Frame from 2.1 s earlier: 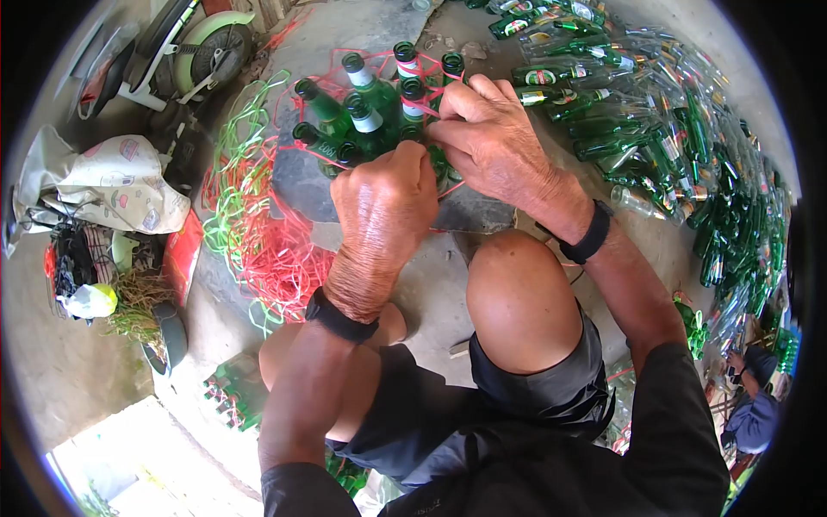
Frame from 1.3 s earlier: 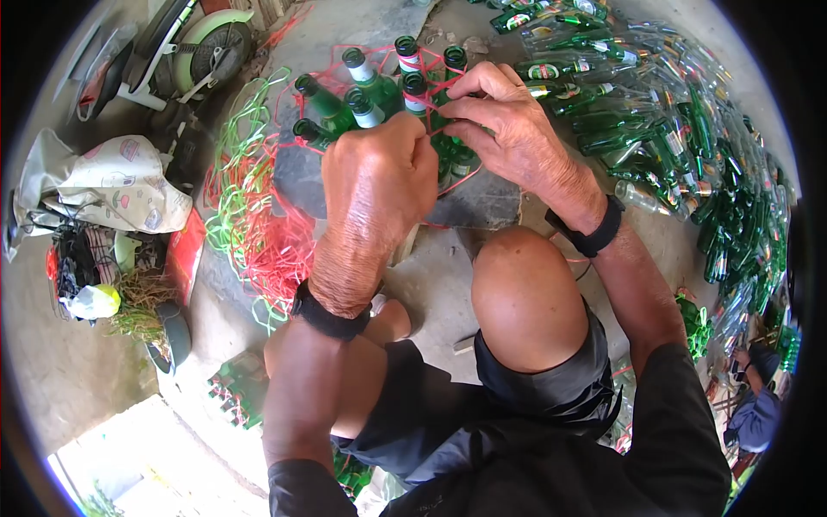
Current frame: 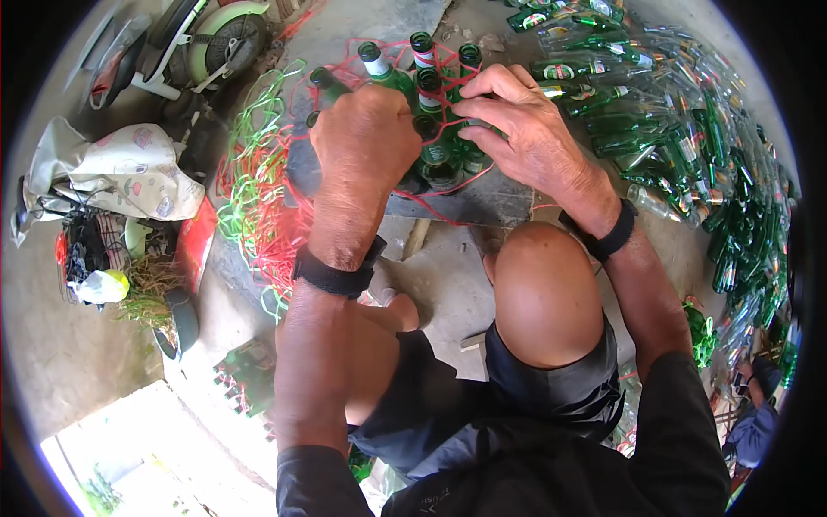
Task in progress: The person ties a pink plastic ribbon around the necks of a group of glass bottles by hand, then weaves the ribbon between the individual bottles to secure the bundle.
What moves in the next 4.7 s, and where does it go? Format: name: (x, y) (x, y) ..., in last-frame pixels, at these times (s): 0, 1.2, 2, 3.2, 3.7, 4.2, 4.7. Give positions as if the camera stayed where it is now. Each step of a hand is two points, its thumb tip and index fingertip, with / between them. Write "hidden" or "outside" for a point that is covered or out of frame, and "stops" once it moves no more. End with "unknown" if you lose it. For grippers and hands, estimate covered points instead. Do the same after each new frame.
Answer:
pink plastic ribbon: (443, 119) (419, 144) (402, 149) (404, 146) (407, 144) stops
left hand: (396, 117)/(400, 113) (397, 162)/(399, 159) (407, 154)/(410, 154) (407, 150)/(416, 157) (410, 150)/(419, 165) stops
right hand: (476, 134)/(467, 113) (463, 129)/(458, 131) (436, 89)/(417, 89) (410, 131)/(405, 141) (423, 132)/(412, 139) (417, 128)/(416, 118) (429, 95)/(423, 89)

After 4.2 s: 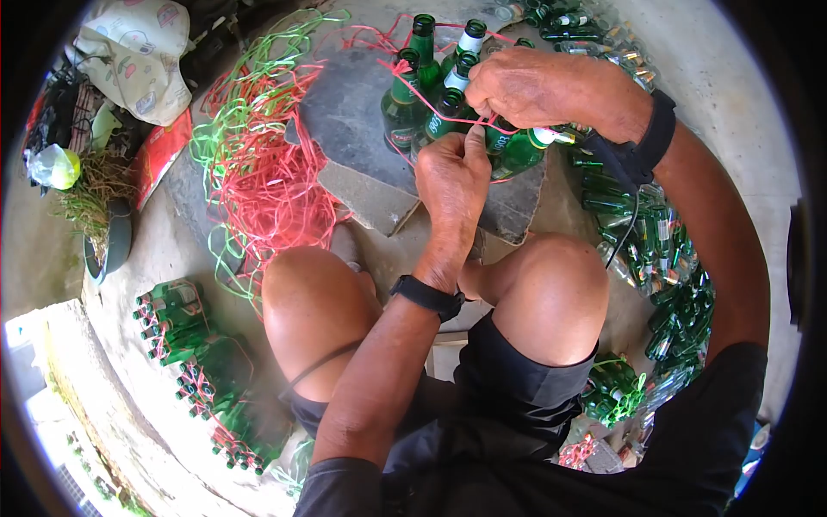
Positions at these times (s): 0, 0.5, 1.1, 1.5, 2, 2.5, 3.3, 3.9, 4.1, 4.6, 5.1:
left hand: (479, 129)/(475, 152) (481, 126)/(477, 153) (481, 126)/(482, 151) (486, 123)/(488, 132) (482, 123)/(487, 134) (479, 124)/(485, 134) (476, 122)/(484, 128) (476, 131)/(482, 145) (473, 133)/(480, 150) (475, 159)/(481, 167) (473, 137)/(479, 150)
right hand: (497, 114)/(501, 106) (524, 93)/(523, 86) (507, 89)/(523, 86) (511, 77)/(519, 70) (502, 59)/(509, 50) (473, 43)/(474, 37) (459, 43)/(462, 46) (465, 50)/(470, 55) (468, 50)/(471, 57) (494, 58)/(496, 55) (502, 122)/(509, 109)

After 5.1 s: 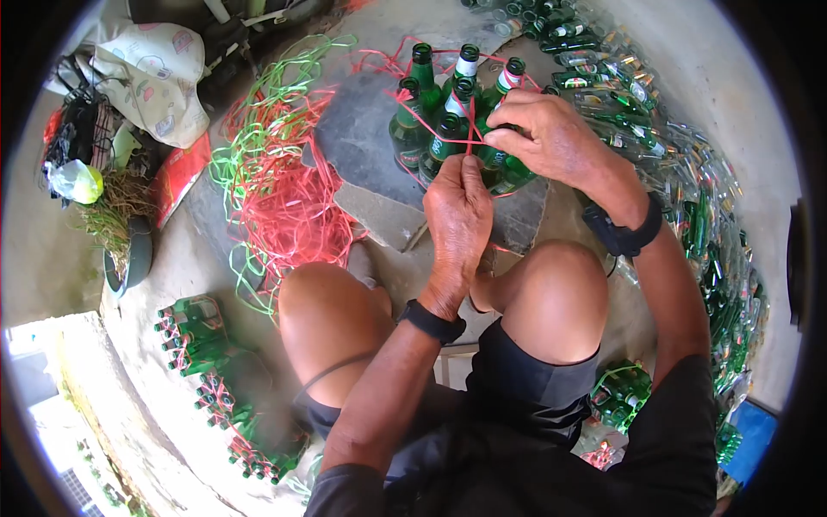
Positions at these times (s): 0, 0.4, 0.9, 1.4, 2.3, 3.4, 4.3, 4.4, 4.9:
pink plastic ribbon: (470, 140) (462, 138) (465, 139) (460, 141) (459, 141) (461, 140) (472, 127) stops
left hand: (470, 154)/(477, 166) (454, 157)/(463, 169) (457, 162)/(467, 171) (454, 163)/(463, 174) (450, 162)/(462, 169) (449, 174)/(453, 184) (457, 127)/(449, 136) (457, 118)/(449, 125) (451, 100)/(444, 104)
right hand: (496, 139)/(502, 126) (496, 145)/(497, 129) (499, 150)/(488, 140) (502, 151)/(495, 141) (499, 153)/(488, 134) (495, 147)/(496, 131) (484, 142)/(489, 136) (482, 145)/(488, 138) (482, 149)/(491, 141)

